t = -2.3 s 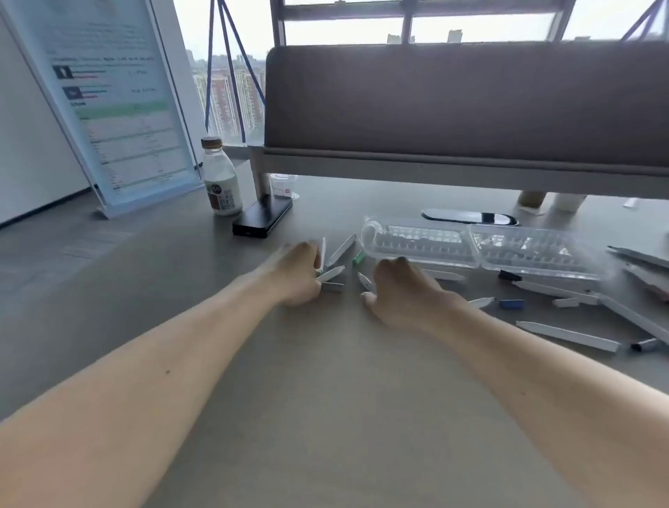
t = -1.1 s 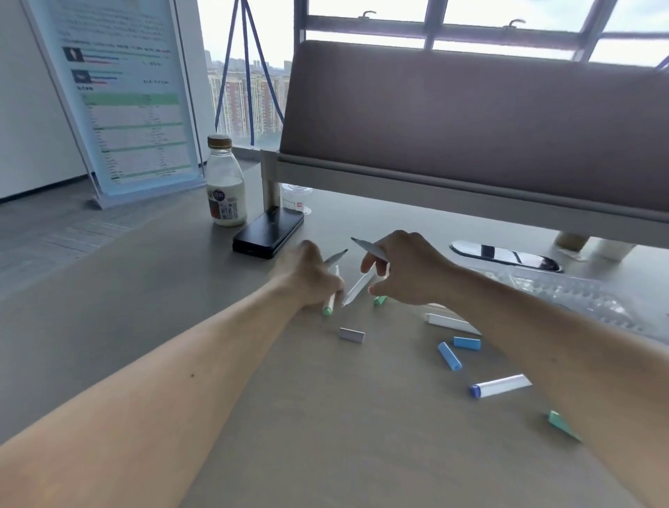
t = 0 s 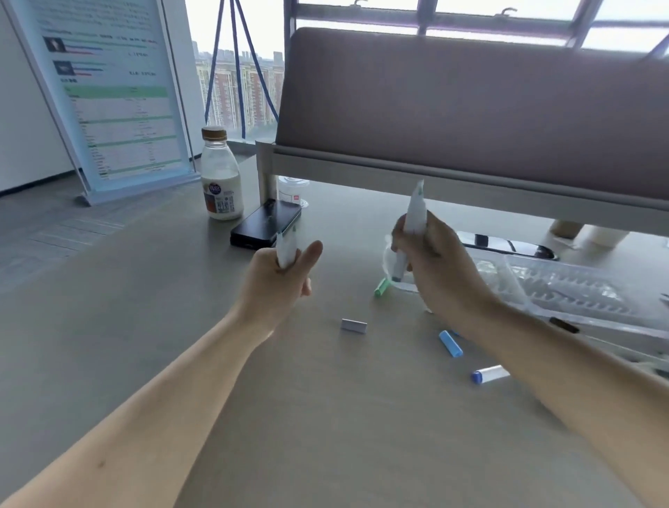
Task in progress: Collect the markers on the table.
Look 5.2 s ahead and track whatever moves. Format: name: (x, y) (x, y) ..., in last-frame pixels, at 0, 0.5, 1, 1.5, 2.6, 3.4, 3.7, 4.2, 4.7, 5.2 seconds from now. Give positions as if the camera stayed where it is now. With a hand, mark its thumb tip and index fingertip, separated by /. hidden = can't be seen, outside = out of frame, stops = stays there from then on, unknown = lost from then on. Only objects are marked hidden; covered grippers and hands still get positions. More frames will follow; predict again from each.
bunch of white markers: (286, 249) (374, 252) (444, 277) (525, 306) (501, 302) (624, 379) outside outside outside outside
bunch of white markers: (412, 228) (506, 352) (610, 364) outside (612, 317) outside outside outside outside outside
left hand: (319, 243)/(303, 286) (400, 255)/(397, 289) (523, 368)/(510, 355) (529, 316)/(520, 349) (480, 308)/(484, 309) outside/(638, 423) outside outside outside outside
right hand: (399, 232)/(398, 245) (470, 348)/(500, 398) outside outside (624, 344)/(642, 340) outside outside outside outside outside

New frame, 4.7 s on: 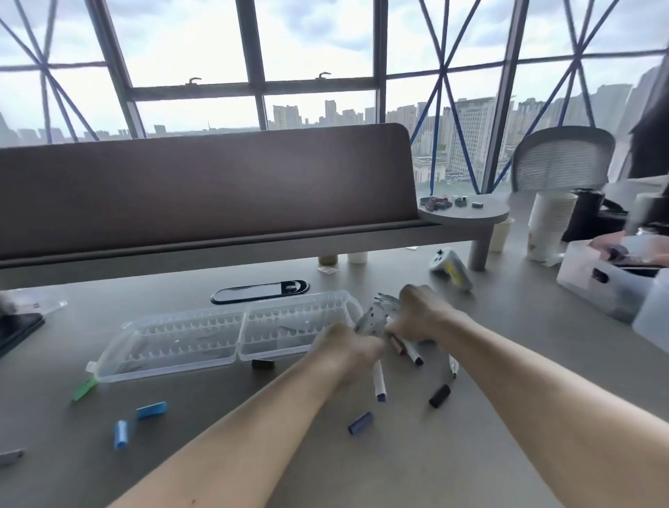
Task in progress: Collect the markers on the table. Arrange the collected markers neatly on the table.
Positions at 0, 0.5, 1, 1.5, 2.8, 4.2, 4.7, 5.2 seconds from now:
bunch of white markers: (369, 323) (347, 308) (362, 327) (414, 309) (424, 329) (310, 307) outside outside
bunch of white markers: (389, 306) (466, 285) (494, 341) (507, 331) (505, 326) (437, 357) (299, 477) outside
left hand: (379, 342)/(370, 358) (373, 309)/(373, 328) (388, 333)/(392, 351) (426, 323)/(412, 338) (436, 367)/(425, 370) (339, 316)/(330, 358) outside outside
right hand: (390, 324)/(406, 321) (455, 289)/(457, 318) (467, 352)/(490, 367) (472, 335)/(498, 359) (477, 332)/(507, 355) (384, 375)/(392, 405) outside outside

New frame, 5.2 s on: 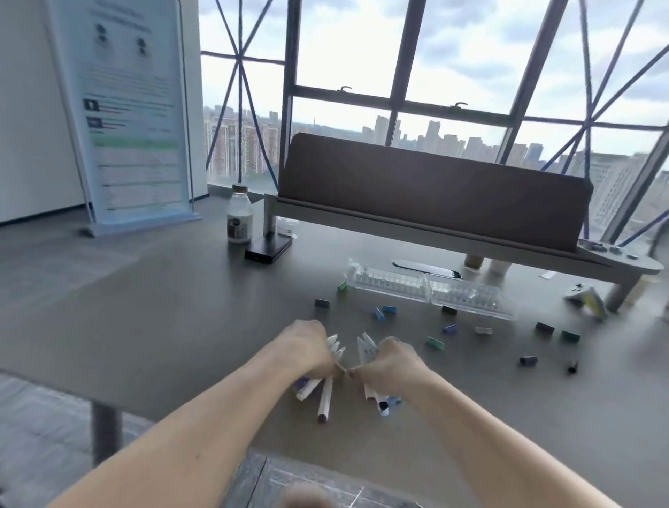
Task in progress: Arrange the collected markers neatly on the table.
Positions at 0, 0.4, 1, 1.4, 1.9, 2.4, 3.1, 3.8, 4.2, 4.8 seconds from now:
bunch of white markers: (323, 372) (315, 379) (321, 382) (319, 380) (319, 384) (323, 388) (300, 403) stops
bunch of white markers: (373, 369) (376, 383) (368, 390) (364, 395) (363, 395) (364, 394) (358, 398) stops
green marker cap: (343, 287) (343, 287) (343, 287) (343, 287) (343, 287) (343, 287) (343, 287) (349, 276) (353, 268) (403, 276)
blue marker cap: (390, 310) (390, 310) (390, 310) (390, 310) (390, 310) (390, 310) (390, 309) (390, 309) (426, 281) (467, 304)
left hand: (344, 372)/(313, 362) (322, 359)/(288, 349) (335, 418)/(346, 360) (334, 421)/(348, 373) (335, 419)/(344, 368) (341, 408)/(346, 356) (327, 294)/(336, 292) (350, 286)/(336, 283) (357, 271)/(357, 270) (451, 340)/(454, 324)
right hand: (352, 373)/(372, 374) (356, 367)/(396, 370) (342, 421)/(342, 361) (337, 421)/(340, 378) (352, 425)/(353, 378) (359, 400)/(358, 363) (380, 314)/(369, 303) (381, 309)/(394, 303) (421, 277)/(428, 283) (447, 331)/(450, 324)

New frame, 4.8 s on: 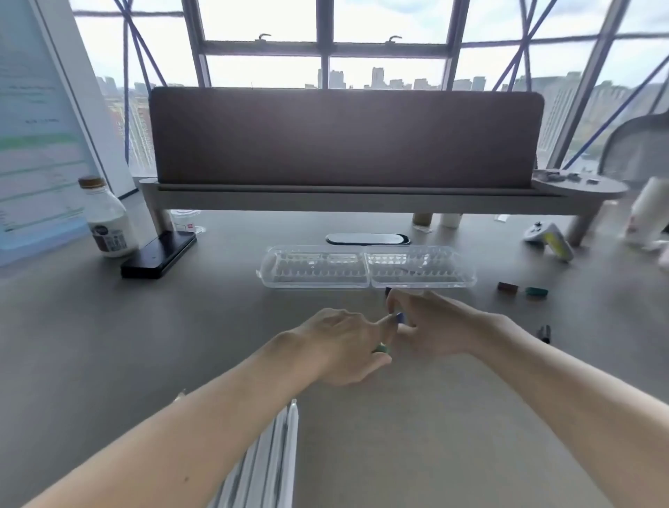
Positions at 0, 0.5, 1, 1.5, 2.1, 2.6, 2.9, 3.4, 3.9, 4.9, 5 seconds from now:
green marker cap: (319, 267) (378, 266) hidden hidden hidden hidden hidden hidden hidden (215, 370) (215, 370)
mint green marker cap: (380, 349) (367, 277) (394, 282) (421, 287) hidden hidden hidden hidden hidden (222, 380) (222, 380)
light blue marker cap: hidden (459, 310) (493, 308) (527, 306) hidden hidden hidden hidden hidden (275, 373) (282, 371)
blue marker cap: (410, 285) (461, 302) hidden hidden hidden hidden hidden hidden hidden (264, 371) (268, 368)
indigo marker cap: (398, 317) (454, 281) (487, 282) (521, 283) hidden hidden hidden hidden hidden (238, 365) (242, 364)
black marker cap: (545, 333) hidden hidden hidden (553, 329) (581, 302) hidden hidden hidden hidden hidden
dark green marker cap: (536, 292) (536, 292) (536, 292) (536, 292) (536, 292) (536, 292) (536, 292) (534, 285) (453, 300) (266, 336) (267, 335)
dark brown marker cap: (393, 292) (393, 292) (397, 292) (433, 272) hidden hidden hidden hidden hidden hidden hidden
pale grey marker cap: hidden hidden (438, 309) (500, 279) hidden hidden hidden hidden hidden (272, 349) (275, 350)
left hand: (393, 344)/(396, 318) (367, 247)/(386, 260) (396, 290)/(400, 277) (432, 259)/(449, 264) (506, 323)/(486, 326) (497, 265)/(501, 265) (513, 284)/(503, 267) (472, 262)/(474, 268) (268, 307)/(239, 327) (221, 347)/(239, 323) (220, 342)/(234, 337)
right hand: (389, 328)/(394, 316) (452, 274)/(441, 278) (432, 312)/(437, 302) (507, 272)/(498, 272) (531, 322)/(577, 344) (569, 282)/(568, 287) (542, 274)/(549, 276) (527, 282)/(535, 288) (319, 307)/(321, 311) (259, 355)/(264, 324) (275, 351)/(272, 330)

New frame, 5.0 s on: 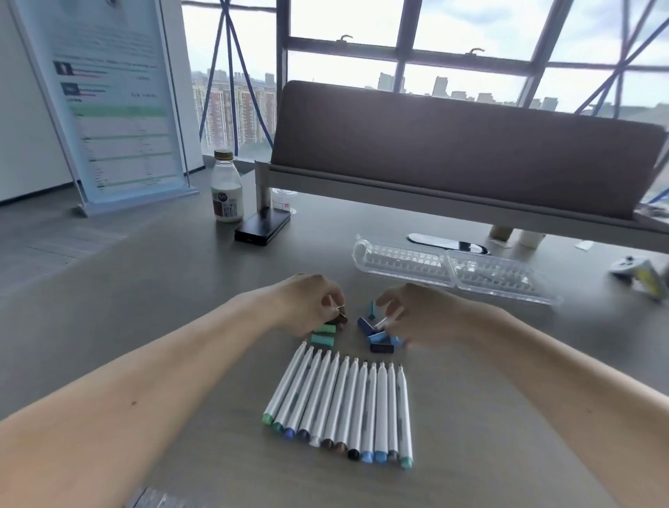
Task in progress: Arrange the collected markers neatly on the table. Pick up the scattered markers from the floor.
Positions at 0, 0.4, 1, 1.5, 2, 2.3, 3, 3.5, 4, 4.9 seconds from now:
left hand: (337, 306)/(344, 305) (330, 316)/(351, 319) (196, 352)/(185, 300) outside unknown
right hand: (382, 323)/(375, 306) (392, 336)/(376, 324) (282, 377)/(288, 307) outside outside unknown

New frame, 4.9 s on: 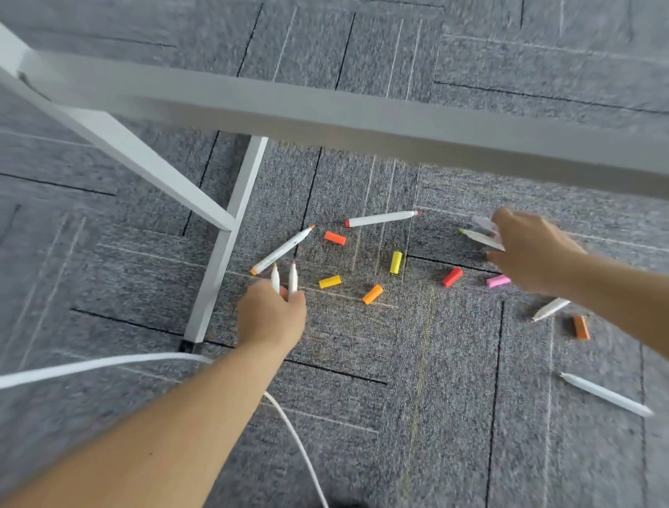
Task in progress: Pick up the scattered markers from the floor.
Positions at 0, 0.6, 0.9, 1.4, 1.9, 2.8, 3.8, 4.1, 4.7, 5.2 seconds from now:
bunch of white markers with warm-coloured tips: (283, 281) (287, 224) (300, 235) (323, 231) (525, 264) (583, 286) outside outside outside outside
bunch of white markers with pink and yellow tips: (485, 228) (423, 198) (403, 203) (416, 201) outside outside outside outside outside outside
left hand: (295, 288)/(291, 301) (293, 229)/(278, 223) (299, 247)/(284, 247) (338, 238)/(330, 256) (544, 268)/(516, 293) (563, 283)/(573, 290) outside outside outside outside
right hand: (494, 253)/(496, 234) (413, 207)/(409, 220) (377, 207)/(399, 229) (404, 204)/(407, 223) (645, 343)/(654, 380) outside outside outside outside outside

